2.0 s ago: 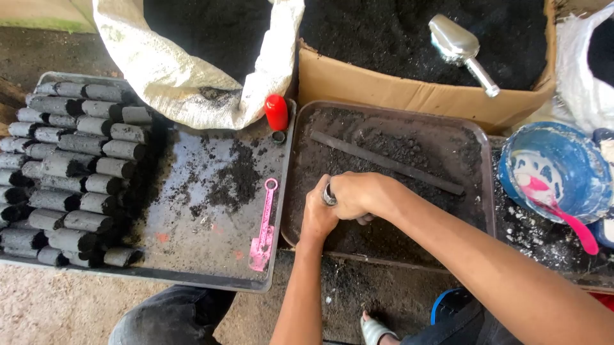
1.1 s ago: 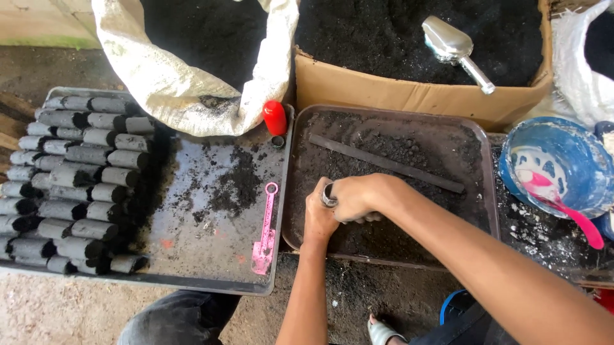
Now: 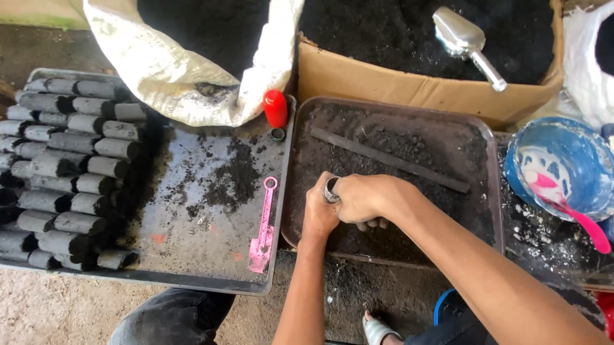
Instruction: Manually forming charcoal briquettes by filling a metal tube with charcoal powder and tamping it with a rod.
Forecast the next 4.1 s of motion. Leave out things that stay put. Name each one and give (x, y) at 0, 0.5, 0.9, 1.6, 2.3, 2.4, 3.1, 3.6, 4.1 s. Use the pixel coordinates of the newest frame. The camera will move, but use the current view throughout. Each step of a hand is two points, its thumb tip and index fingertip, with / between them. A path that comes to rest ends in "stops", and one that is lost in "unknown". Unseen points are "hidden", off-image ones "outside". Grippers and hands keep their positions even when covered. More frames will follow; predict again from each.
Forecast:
shiny metal tube: (332, 190) (332, 190) (332, 190) (350, 200) (330, 220) (327, 218) (328, 215) (327, 213) (327, 208)
long dark tamping rod: (390, 160) (390, 160) (390, 160) (390, 160) (390, 160) (390, 160) (390, 160) (390, 160) (409, 135)
left hand: (347, 197)/(341, 190) (348, 197)/(339, 193) (351, 198)/(339, 190) (327, 204)/(315, 180) (318, 190)/(321, 191) (315, 189)/(317, 190) (322, 184)/(333, 188) (318, 182)/(329, 183) (320, 180)/(328, 184)
right hand: (344, 214)/(356, 213) (339, 210)/(345, 207) (344, 213)/(354, 214) (362, 217)/(365, 232) (372, 277)/(357, 264) (391, 227)/(379, 222) (358, 84)/(358, 76) (352, 155)/(349, 150) (381, 129)/(386, 109)

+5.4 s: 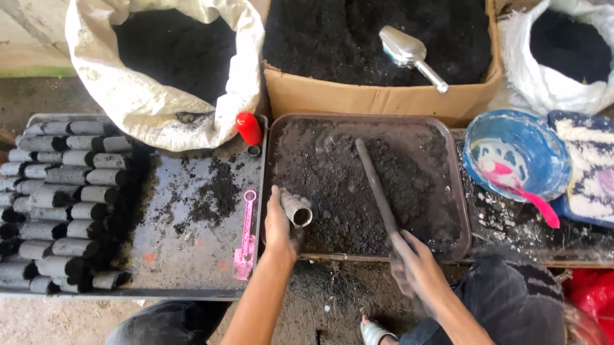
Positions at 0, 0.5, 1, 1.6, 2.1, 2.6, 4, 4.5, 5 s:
shiny metal tube: (295, 208) (273, 188) (289, 190) (305, 188) (343, 185) (370, 188) stops
long dark tamping rod: (387, 216) (343, 268) (340, 265) (334, 264) (350, 266) (359, 265) (366, 269) stops
left hand: (275, 187)/(291, 190) (251, 169)/(260, 170) (274, 166)/(277, 165) (304, 175)/(311, 182) (345, 171)/(351, 181) (374, 176)/(375, 187) (375, 180)/(373, 189) stops
right hand: (390, 236)/(384, 250) (371, 305)/(374, 292) (361, 302)/(367, 284) (346, 291)/(348, 282) (361, 299)/(370, 291) (365, 294)/(373, 295) (376, 290)/(380, 286) stops

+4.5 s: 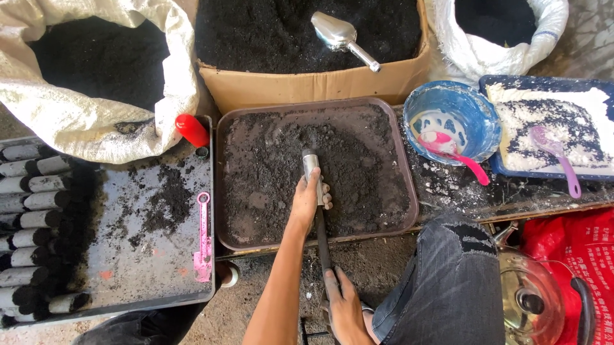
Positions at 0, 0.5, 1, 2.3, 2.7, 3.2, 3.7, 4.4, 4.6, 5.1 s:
shiny metal tube: (314, 178) (313, 180) (313, 180) (313, 184) (313, 187) (317, 196) (303, 177) (263, 177) (253, 184) (253, 184)
long dark tamping rod: (324, 254) (324, 256) (324, 255) (325, 255) (324, 255) (327, 257) (324, 260) (362, 170) (371, 153) (367, 167)
left hand: (318, 168)/(320, 176) (318, 170)/(319, 179) (317, 172)/(319, 180) (318, 175)/(320, 183) (317, 178)/(321, 183) (322, 185)/(326, 193) (311, 172)/(311, 170) (276, 182)/(254, 162) (304, 178)/(295, 143) (323, 171)/(315, 139)
right hand: (330, 271)/(338, 267) (329, 270)/(338, 266) (329, 270)/(339, 265) (329, 270)/(337, 264) (327, 273)/(323, 272) (331, 273)/(336, 268) (329, 282)/(327, 296) (364, 191)/(374, 189) (375, 171)/(378, 176) (369, 175)/(377, 181)

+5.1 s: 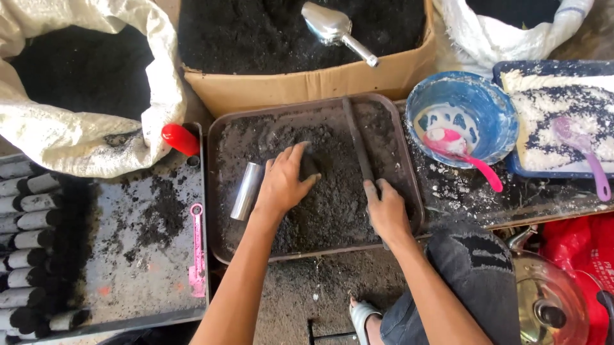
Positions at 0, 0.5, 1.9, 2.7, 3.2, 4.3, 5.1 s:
cylindrical charcoal briquette: (307, 166) (201, 238) (73, 307) (79, 301) (71, 302) stops
left hand: (316, 179)/(307, 145) (212, 207)/(213, 204) (100, 306)/(72, 299) (92, 307)/(72, 297) (165, 228)/(122, 222) (177, 239)/(166, 206) (191, 199)/(173, 209)
right hand: (366, 183)/(377, 186) (363, 182)/(378, 182) (358, 188)/(365, 202) (363, 188)/(372, 194) (358, 188)/(373, 190) (361, 184)/(371, 192) (360, 181)/(367, 192)

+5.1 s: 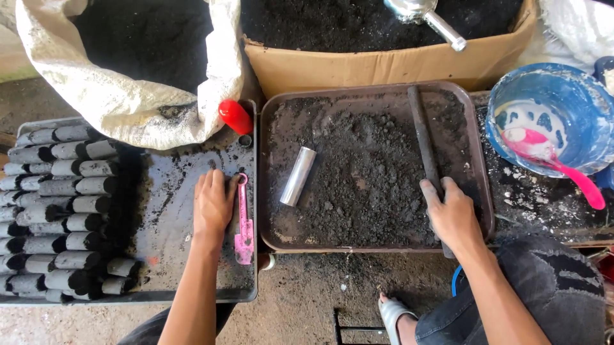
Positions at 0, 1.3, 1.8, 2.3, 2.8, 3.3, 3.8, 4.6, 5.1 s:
long dark tamping rod: (430, 170) (433, 172) (435, 172) (431, 174) (434, 174) (436, 175) (442, 175) (433, 173) (435, 174)
left hand: (240, 180)/(223, 189) (405, 176)/(397, 154) (219, 210)/(198, 192) (222, 215)/(216, 203) (220, 213)/(220, 207) (373, 163)/(366, 150) (214, 216)/(214, 195) (242, 206)/(242, 187) (223, 237)/(241, 204)
right hand: (429, 181)/(432, 192) (424, 182)/(445, 184) (430, 182)/(443, 185) (431, 185)/(439, 191) (425, 186)/(435, 196) (427, 191)/(441, 192) (431, 190)/(439, 204) (426, 192)/(437, 194) (426, 192)/(436, 196)

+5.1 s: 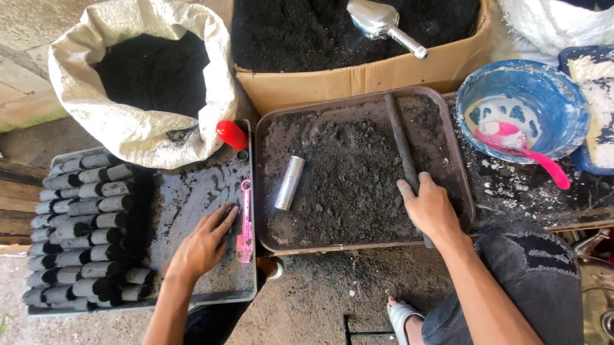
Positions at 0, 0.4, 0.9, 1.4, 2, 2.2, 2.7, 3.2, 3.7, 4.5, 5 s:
shiny metal tube: (289, 183) (289, 183) (289, 183) (289, 183) (289, 183) (289, 183) (289, 183) (289, 183) (289, 183) (291, 177) (262, 200)
left hand: (224, 241)/(238, 209) (215, 240)/(228, 224) (213, 236)/(231, 219) (335, 171)/(332, 154) (383, 163)/(363, 131) (369, 168)/(360, 139) (219, 236)/(212, 209) (235, 228)/(233, 217) (234, 221)/(234, 216) (302, 184)/(289, 165) (276, 205)/(263, 194)
right hand: (401, 185)/(414, 189) (401, 185)/(416, 187) (402, 180)/(423, 172) (400, 186)/(418, 181) (402, 178)/(419, 177) (399, 181)/(417, 180) (402, 181)/(414, 192) (401, 179)/(414, 193) (402, 181)/(414, 191) (410, 190)/(423, 181) (345, 212)/(375, 161)

